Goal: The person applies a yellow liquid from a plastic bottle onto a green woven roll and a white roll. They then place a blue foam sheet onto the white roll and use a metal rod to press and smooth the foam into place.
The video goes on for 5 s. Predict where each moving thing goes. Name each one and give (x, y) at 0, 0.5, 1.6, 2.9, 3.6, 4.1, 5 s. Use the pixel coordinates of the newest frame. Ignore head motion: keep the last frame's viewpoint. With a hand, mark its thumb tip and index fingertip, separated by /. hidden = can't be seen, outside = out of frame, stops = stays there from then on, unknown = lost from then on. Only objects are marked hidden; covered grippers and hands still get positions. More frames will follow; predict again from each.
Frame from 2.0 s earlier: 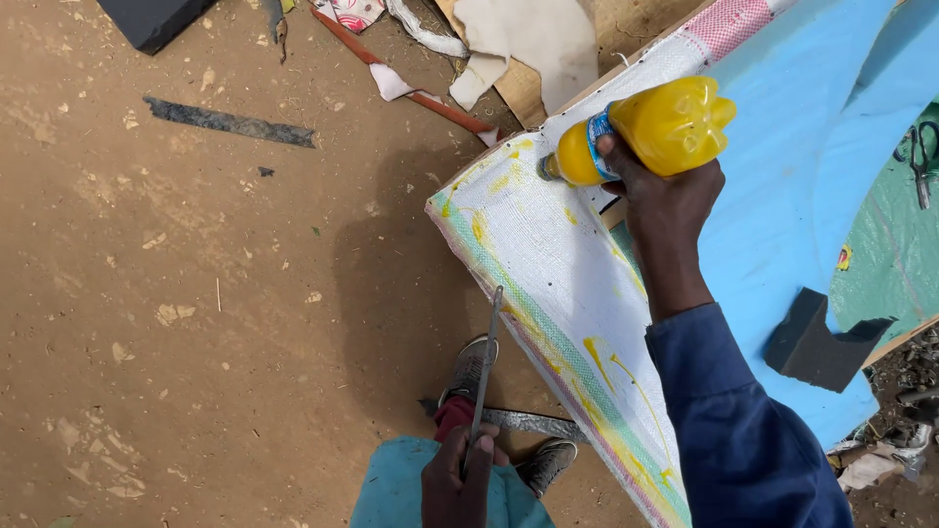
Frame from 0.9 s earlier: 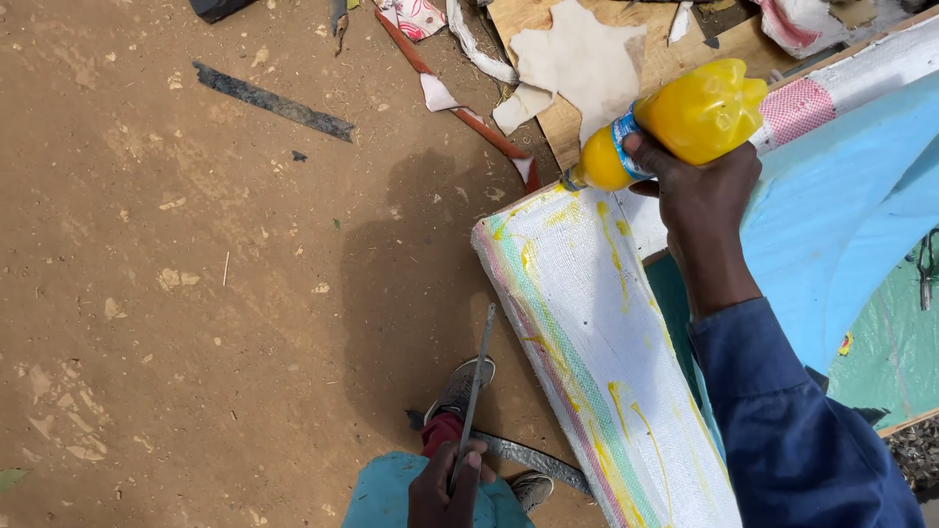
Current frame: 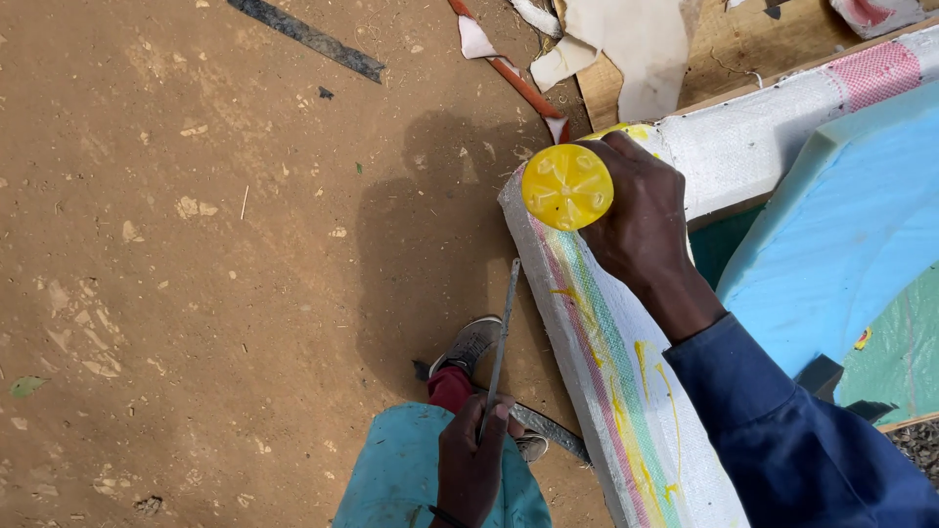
plastic bottle of yellow glue: (566, 186) (506, 254) (719, 233) outside outside outside outside
thin metal hacksaw blade: (502, 346) (480, 362) (501, 356) (574, 375) (618, 381) (682, 455) (670, 514)
left hand: (501, 404)/(511, 402) (487, 412)/(501, 410) (498, 422)/(510, 423) (548, 437)/(549, 443) (582, 443)/(578, 448) (637, 501)/(628, 505) outside
right hand: (559, 183)/(563, 163) (516, 252)/(512, 210) (688, 222)/(731, 223) outside outside outside outside

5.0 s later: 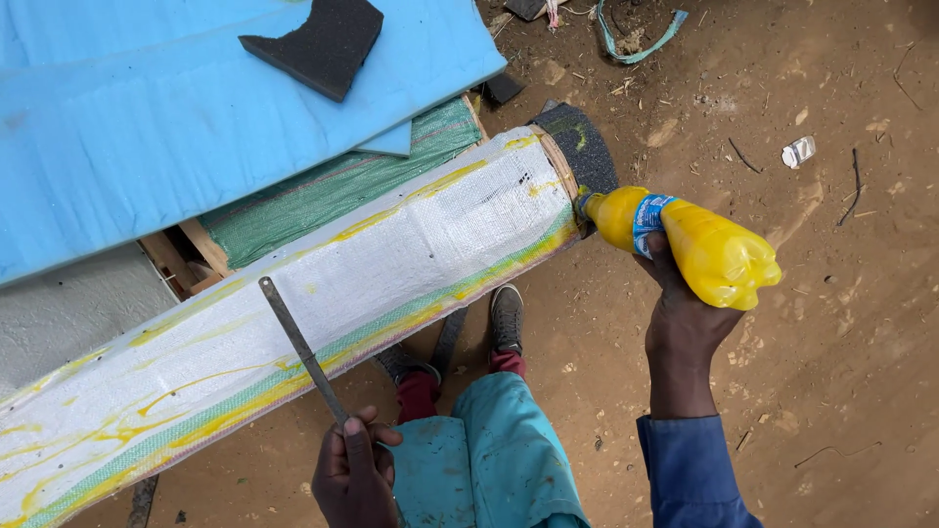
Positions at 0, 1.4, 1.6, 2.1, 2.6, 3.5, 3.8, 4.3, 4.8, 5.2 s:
plastic bottle of yellow glue: (684, 243) (683, 22) outside (542, 3) (615, 46) (581, 248) (420, 308) (323, 209) (621, 205) (412, 352)
thin metal hacksaw blade: (311, 364) (362, 342) (364, 345) (372, 342) (361, 346) (360, 344) (318, 363) (291, 395) (265, 397) (208, 397)
left hand: (351, 421)/(377, 410) (398, 401)/(420, 391) (401, 402)/(422, 392) (415, 398)/(432, 386) (401, 401)/(421, 388) (395, 407)/(421, 399) (362, 417)/(386, 404) (330, 446)/(362, 427) (302, 452)/(337, 433) (248, 455)/(286, 432)
right hand: (654, 240)/(715, 222) (638, 53)/(679, 15) (604, 26)/outside (532, 24)/outside (591, 78)/(631, 30) (544, 258)/(597, 221) (406, 322)/(413, 263) (294, 233)/(336, 204) (577, 199)/(619, 183) (385, 371)/(433, 322)

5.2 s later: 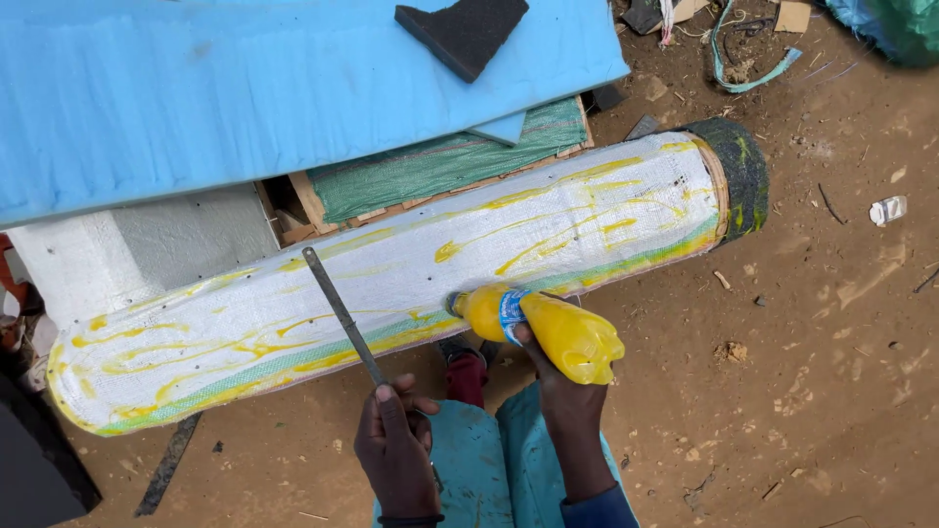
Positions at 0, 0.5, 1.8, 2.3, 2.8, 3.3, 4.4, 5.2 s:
plastic bottle of yellow glue: (543, 326) (442, 331) (511, 108) (230, 221) (166, 284) (387, 134) (457, 167) (457, 167)
thin metal hacksaw blade: (352, 330) (299, 373) (265, 410) (231, 425) (227, 433) (239, 411) (292, 252) (404, 71)
wide blue foam sheet: (301, 95) (301, 95) (301, 95) (301, 95) (301, 95) (301, 95) (301, 95) (238, 57)
left hand: (383, 390)/(412, 377) (338, 427)/(370, 406) (304, 458)/(336, 434) (274, 467)/(305, 441) (271, 469)/(300, 441) (280, 446)/(312, 418) (329, 280)/(356, 254) (122, 106)/(153, 119)
right hand: (519, 337)/(562, 302) (405, 347)/(414, 300) (474, 131)/(494, 96) (180, 263)/(202, 231) (111, 318)/(113, 296) (339, 150)/(366, 126) (361, 213)/(357, 204) (414, 169)/(448, 155)

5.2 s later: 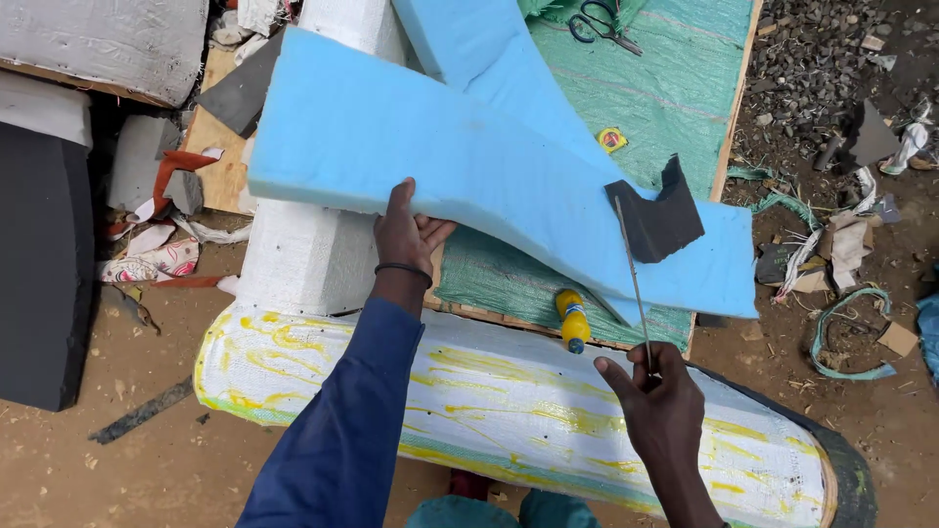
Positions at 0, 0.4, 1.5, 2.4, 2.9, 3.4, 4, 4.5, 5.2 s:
thin metal hacksaw blade: (635, 286) (784, 145) (549, 453) (476, 430) (812, 400) outside outside outside outside
wide blue foam sheet: (477, 169) (415, 146) outside (467, 513) (514, 425) (597, 430) (710, 484) (749, 494) (729, 483)
left hand: (407, 187)/(412, 197) (320, 245)/(340, 247) outside (385, 351)/(352, 342) (400, 324)/(370, 329) (455, 333)/(444, 318) (631, 380)/(603, 366) (857, 444)/(833, 390) (867, 455)/(827, 424)
right hand: (601, 358)/(635, 364) (689, 238)/(785, 218) outside/(629, 501) (551, 504)/(612, 489) (767, 482)/(817, 471) outside outside outside outside

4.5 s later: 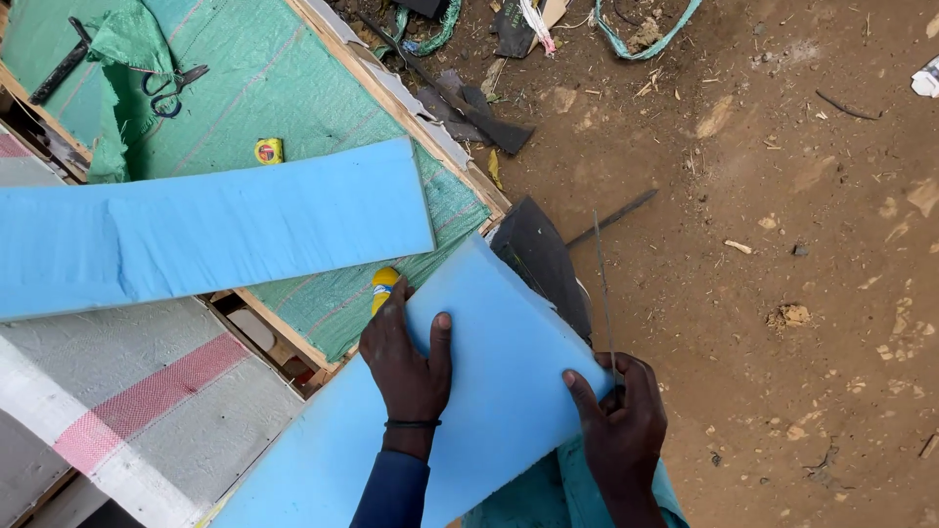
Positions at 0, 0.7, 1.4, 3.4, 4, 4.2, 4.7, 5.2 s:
thin metal hacksaw blade: (605, 298) (609, 290) (616, 267) hidden (257, 478) (257, 478) (260, 473) (284, 459)
wide blue foam sheet: (440, 411) (436, 410) (408, 418) (324, 486) (299, 508) (297, 509) (287, 517) (320, 501)
left hand: (439, 319)/(404, 287) (489, 291)/(471, 279) (489, 282)/(464, 275) outside (310, 511)/outside (315, 503)/outside (341, 482)/outside (382, 457)/(409, 513)
right hand: (570, 375)/(598, 368) (569, 354)/(591, 344) (567, 330)/(585, 324) (349, 391)/(336, 368) (274, 479)/(270, 452) (275, 478)/(274, 452) (278, 476)/(274, 447) (328, 449)/(299, 421)

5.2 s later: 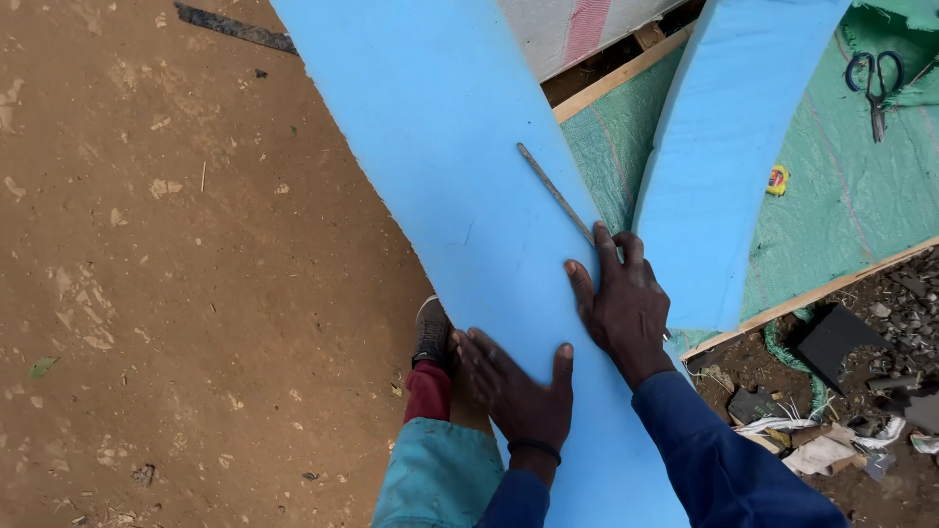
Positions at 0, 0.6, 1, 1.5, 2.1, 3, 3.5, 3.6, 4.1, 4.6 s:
thin metal hacksaw blade: (560, 199) (623, 300) (668, 372) (633, 315) outside outside outside outside outside outside
wide blue foam sheet: (499, 227) (540, 292) (529, 278) (494, 227) (422, 88) (415, 10) (381, 19) outside outside outside
left hand: (566, 345)/(469, 332) (646, 484)/(532, 455) (667, 515)/(556, 495) (514, 354)/(429, 344) (433, 26)/outside (438, 33)/outside outside outside outside outside
right hand: (572, 270)/(601, 232) (633, 380)/(662, 340) (676, 449)/(690, 441) (651, 376)/(679, 342) outside outside outside outside outside outside

